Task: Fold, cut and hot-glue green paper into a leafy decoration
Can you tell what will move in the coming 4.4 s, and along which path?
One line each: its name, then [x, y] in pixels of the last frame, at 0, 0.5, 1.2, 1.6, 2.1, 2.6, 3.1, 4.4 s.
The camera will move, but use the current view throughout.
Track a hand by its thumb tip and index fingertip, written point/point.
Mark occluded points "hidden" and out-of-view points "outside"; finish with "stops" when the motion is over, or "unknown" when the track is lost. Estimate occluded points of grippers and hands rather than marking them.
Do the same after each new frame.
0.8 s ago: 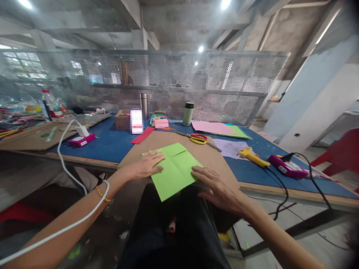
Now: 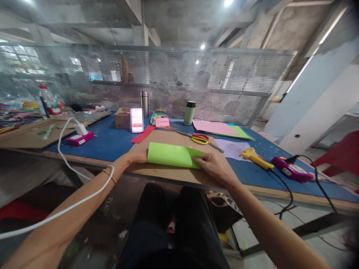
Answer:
right hand: [192, 157]/[196, 167] [191, 156]/[190, 154] [194, 161]/[189, 156] [195, 161]/[190, 158] [196, 162]/[191, 159] [197, 161]/[192, 157] [173, 160]/[168, 153] [172, 159]/[168, 152]

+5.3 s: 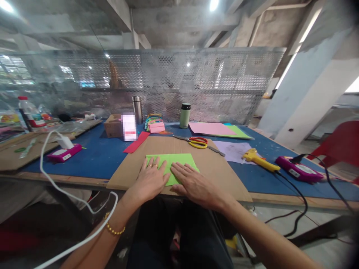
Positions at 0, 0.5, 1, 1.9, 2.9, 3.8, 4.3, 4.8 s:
left hand: [168, 173]/[166, 162] [160, 172]/[163, 165] [157, 171]/[161, 165] [160, 173]/[161, 166] [160, 175]/[160, 166] [160, 176]/[170, 165] [160, 175]/[165, 165] [167, 171]/[170, 163]
right hand: [173, 184]/[169, 168] [171, 188]/[166, 171] [170, 190]/[166, 171] [162, 210]/[161, 181] [185, 177]/[183, 164] [185, 176]/[181, 169] [171, 166]/[178, 159] [178, 166]/[177, 158]

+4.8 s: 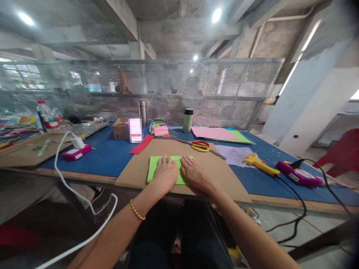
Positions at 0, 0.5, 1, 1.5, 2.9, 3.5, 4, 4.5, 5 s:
green paper sheet: [176, 169] [173, 170] [174, 170] [177, 170] [173, 160] [174, 162] [174, 161] [177, 158] [180, 158]
left hand: [171, 172]/[173, 165] [176, 163]/[169, 153] [174, 162]/[173, 151] [172, 181]/[172, 168] [158, 157]/[156, 153] [160, 158]/[158, 156] [160, 158]/[161, 157] [178, 156]/[170, 157] [180, 155]/[173, 158]
right hand: [181, 168]/[180, 161] [181, 168]/[180, 160] [181, 168]/[180, 159] [198, 170]/[194, 160] [189, 157]/[194, 159] [190, 160]/[189, 157] [190, 158]/[190, 157] [195, 151]/[194, 147] [192, 145]/[195, 146]

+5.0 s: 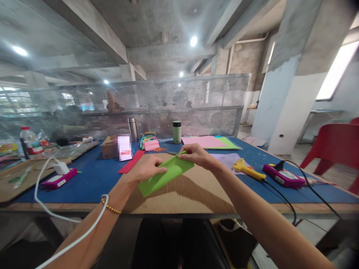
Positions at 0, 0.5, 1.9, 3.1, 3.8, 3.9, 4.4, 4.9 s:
green paper sheet: [167, 173] [170, 151] [171, 159] [172, 158] [171, 156] [172, 156] [173, 161] [173, 163]
right hand: [177, 158]/[181, 159] [173, 147]/[172, 152] [180, 144]/[184, 152] [174, 151]/[177, 156] [174, 153]/[176, 156] [175, 153]/[178, 156] [175, 154]/[175, 153] [176, 156]/[175, 156]

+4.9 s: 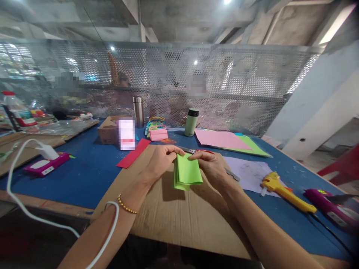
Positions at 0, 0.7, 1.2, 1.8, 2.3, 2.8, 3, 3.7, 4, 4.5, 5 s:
green paper sheet: [187, 171] [186, 169] [185, 166] [185, 164] [187, 162] [184, 174] [183, 174] [183, 177] [182, 179] [179, 182] [179, 181]
left hand: [177, 154]/[185, 155] [178, 152]/[181, 154] [176, 149]/[177, 150] [176, 148]/[178, 148] [186, 155]/[185, 157] [191, 156]/[188, 163] [190, 156]/[185, 164] [189, 156]/[190, 156] [186, 156]/[187, 152] [181, 154]/[183, 154] [180, 154]/[181, 153]

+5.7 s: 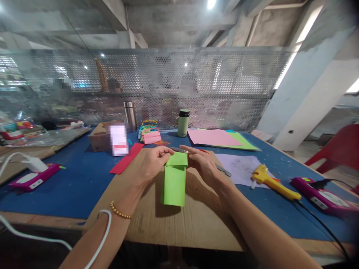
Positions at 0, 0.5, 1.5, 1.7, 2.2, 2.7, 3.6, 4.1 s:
green paper sheet: [175, 179] [179, 184] [187, 182] [190, 181] [190, 180] [187, 174] [186, 149] [187, 147]
left hand: [173, 155]/[174, 154] [180, 158]/[177, 158] [181, 158]/[175, 168] [183, 159]/[181, 166] [180, 160]/[178, 167] [178, 161]/[173, 168] [175, 155]/[172, 151] [175, 156]/[170, 155]
right hand: [187, 156]/[179, 154] [178, 162]/[185, 167] [181, 159]/[185, 168] [181, 162]/[190, 170] [182, 164]/[194, 171] [189, 163]/[197, 169] [183, 156]/[184, 157] [183, 154]/[183, 154]

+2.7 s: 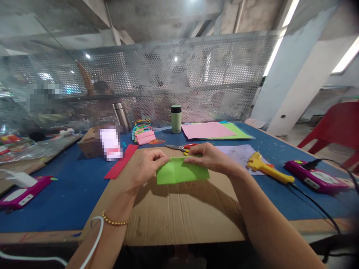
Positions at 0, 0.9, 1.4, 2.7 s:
green paper sheet: [182, 171] [179, 145] [179, 144] [173, 142]
left hand: [171, 159]/[167, 166] [168, 152]/[165, 149] [169, 154]/[163, 153] [167, 152]/[169, 156]
right hand: [182, 160]/[191, 165] [176, 153]/[177, 154] [176, 151]/[176, 151] [169, 157]/[171, 161]

